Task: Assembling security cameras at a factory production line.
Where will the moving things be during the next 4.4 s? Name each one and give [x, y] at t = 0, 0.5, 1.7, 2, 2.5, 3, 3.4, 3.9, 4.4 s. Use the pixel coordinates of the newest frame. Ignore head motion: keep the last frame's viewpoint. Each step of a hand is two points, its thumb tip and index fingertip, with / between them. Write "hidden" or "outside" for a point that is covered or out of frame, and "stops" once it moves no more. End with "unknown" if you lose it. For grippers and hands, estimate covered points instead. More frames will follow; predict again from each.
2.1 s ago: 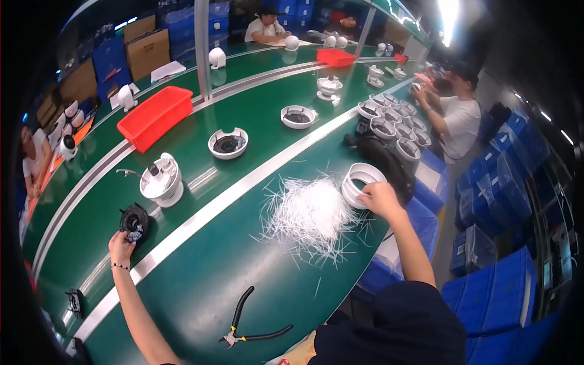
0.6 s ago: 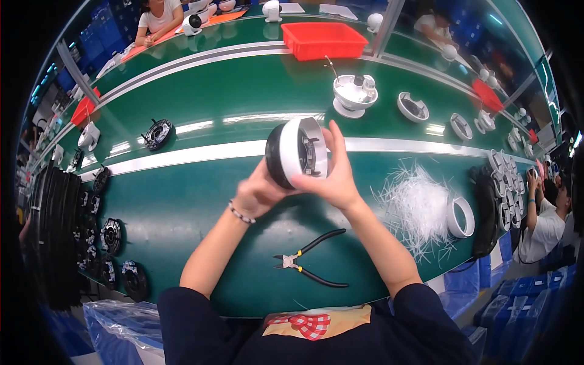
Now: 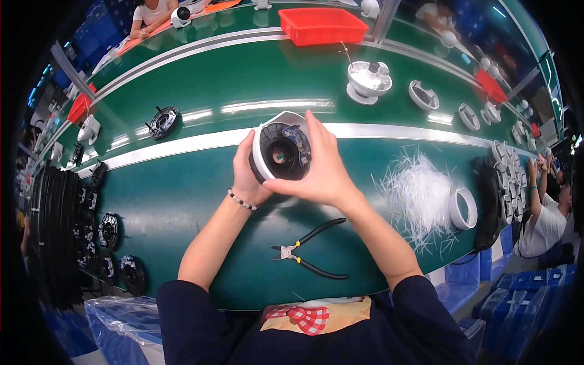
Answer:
black round camera faceplate: [283, 151] [297, 147] [248, 169] [269, 135] [248, 82] stops
white plastic housing ring: [281, 149] [294, 144] [248, 171] [272, 133] [249, 80] stops
black round camera faceplate: [164, 123] [164, 123] [164, 123] [164, 123] [164, 123] [183, 105] [162, 117] [107, 141] [104, 152]
white plastic housing ring: [465, 208] [465, 208] [465, 208] [465, 208] [465, 208] [455, 175] [241, 180] [215, 169] [172, 133]
left hand: [251, 129]/[286, 124] [259, 126]/[290, 124] [251, 154]/[270, 122] [251, 120]/[273, 114] [211, 69]/[214, 69] [193, 91]/[183, 87] [179, 106]/[177, 98] [166, 106]/[168, 100] [162, 121]/[197, 99]
right hand: [274, 183]/[313, 113] [288, 186]/[309, 106] [253, 194]/[293, 127] [281, 180]/[316, 125] [457, 210]/[463, 216] [471, 189]/[470, 193] [280, 166]/[287, 168] [232, 187]/[253, 129] [185, 162]/[227, 99]

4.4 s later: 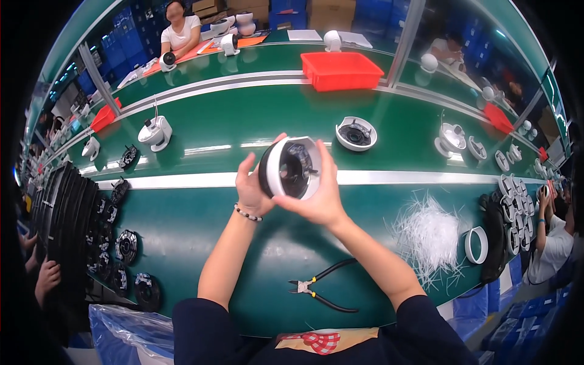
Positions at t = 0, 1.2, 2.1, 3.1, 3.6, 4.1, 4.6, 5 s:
black round camera faceplate: [285, 170] [278, 177] [262, 130] [243, 128] stops
white plastic housing ring: [295, 169] [276, 176] [263, 129] [244, 127] stops
black round camera faceplate: [129, 157] [129, 157] [129, 157] [129, 157] [129, 157] [159, 163] [186, 188] [203, 210]
white plastic housing ring: [476, 245] [476, 245] [476, 245] [420, 202] [251, 239] [243, 248] [254, 192] [254, 186]
left hand: [254, 153]/[288, 138] [257, 143]/[299, 147] [263, 131]/[253, 128] [212, 186]/[215, 184] [146, 161]/[135, 155] [170, 160]/[160, 160] [224, 193]/[213, 168] [212, 183]/[230, 176]
right hand: [278, 200]/[323, 144] [286, 213]/[303, 136] [356, 260]/[362, 237] [413, 228]/[414, 227] [257, 278]/[248, 243] [262, 273]/[232, 217] [246, 200]/[276, 169] [246, 219]/[279, 144]

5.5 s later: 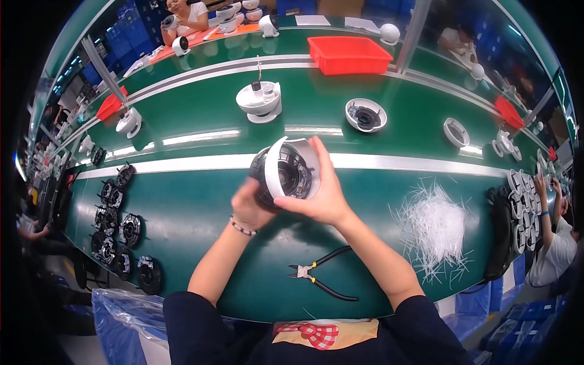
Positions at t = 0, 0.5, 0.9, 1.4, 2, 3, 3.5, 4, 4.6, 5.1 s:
black round camera faceplate: [281, 175] [289, 184] [295, 183] [303, 181] [296, 187] [372, 137] [394, 123] stops
white plastic housing ring: [293, 171] [304, 175] [298, 176] [288, 184] [287, 182] [275, 118] stops
black and yellow cutting pliers: [315, 272] [315, 272] [315, 272] [315, 272] [315, 272] [321, 272] [417, 204] [431, 162] [440, 170] [467, 176]
white camera body with wires: [259, 100] [259, 100] [259, 100] [259, 100] [259, 100] [259, 100] [365, 100] [407, 157] [434, 179] [418, 167]
left hand: [241, 175]/[281, 159] [252, 165]/[286, 156] [255, 166]/[286, 153] [254, 163]/[295, 153] [283, 185]/[293, 150] [264, 103]/[256, 90] [346, 112]/[337, 99] [365, 177]/[366, 143] [388, 192]/[389, 162] [380, 184]/[377, 153]
right hand: [279, 202]/[319, 139] [293, 200]/[317, 143] [286, 204]/[319, 146] [280, 214]/[314, 149] [281, 221]/[314, 146] [340, 298]/[331, 261] [416, 236]/[424, 198] [442, 191]/[444, 157] [448, 195]/[449, 165] [466, 204]/[477, 177]

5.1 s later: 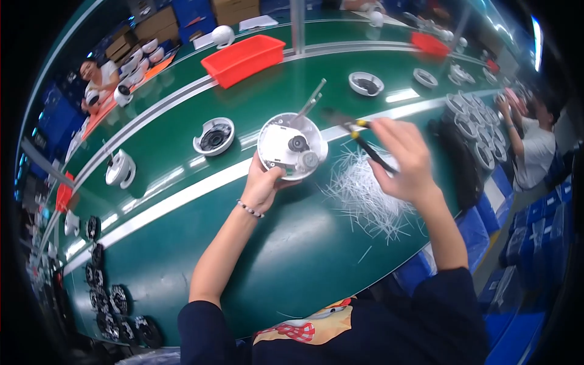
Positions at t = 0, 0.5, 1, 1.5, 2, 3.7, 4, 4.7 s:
black and yellow cutting pliers: [360, 130] [350, 161] [328, 122] [309, 88] [311, 171] [236, 273] [236, 273] [254, 261]
white camera body with wires: [292, 147] [181, 142] [247, 129] [209, 149] [198, 145] [186, 125] stops
left hand: [285, 173]/[275, 142] [209, 123]/[170, 94] [262, 151]/[225, 110] [223, 156]/[198, 88] [191, 153]/[198, 146] unknown
right hand: [383, 158]/[380, 125] [355, 191]/[366, 153] [343, 127]/[329, 113] [311, 125]/[315, 65] [317, 191]/[304, 165] unknown

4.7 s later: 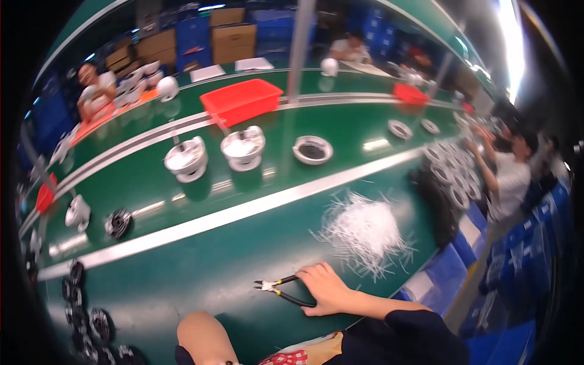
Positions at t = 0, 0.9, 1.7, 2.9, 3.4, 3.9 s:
black and yellow cutting pliers: [280, 287] [274, 216] [224, 197] [225, 340] [216, 329] [182, 340]
white camera body with wires: [186, 159] [204, 168] [225, 218] [221, 147] stops
black round camera faceplate: [118, 223] [118, 223] [118, 223] [119, 239] [87, 300] [78, 297]
left hand: [276, 273]/[273, 242] [196, 174]/[192, 167] [204, 230]/[199, 206] [128, 236]/[126, 229] [98, 326]/[85, 312] unknown
right hand: [306, 306]/[299, 274] [297, 232]/[287, 200] [264, 199]/[231, 177] [247, 345]/[224, 330] [238, 334]/[214, 319] [201, 343]/[172, 329]

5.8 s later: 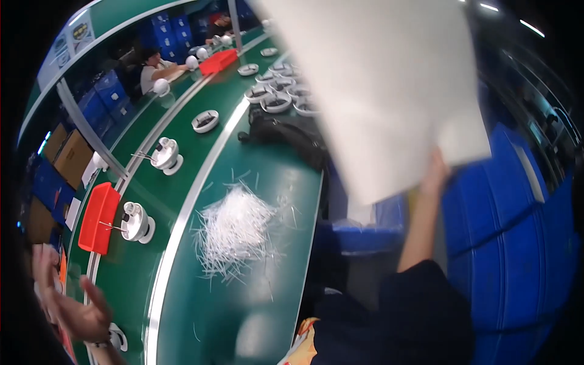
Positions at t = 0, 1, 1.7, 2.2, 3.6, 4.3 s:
black and yellow cutting pliers: hidden outside outside outside [207, 328] [142, 313]
white camera body with wires: [117, 338] [117, 338] [117, 338] [117, 338] [120, 280] [160, 297]
large white divider sheet: [383, 91] [367, 152] [312, 207] stops
left hand: [73, 276]/[44, 256] [139, 352]/[119, 340] outside unknown
right hand: [434, 146]/[435, 142] [385, 179]/[377, 182] [370, 105]/[368, 103] [190, 274]/[181, 283] [231, 319]/[210, 312] [159, 291]/[130, 290]

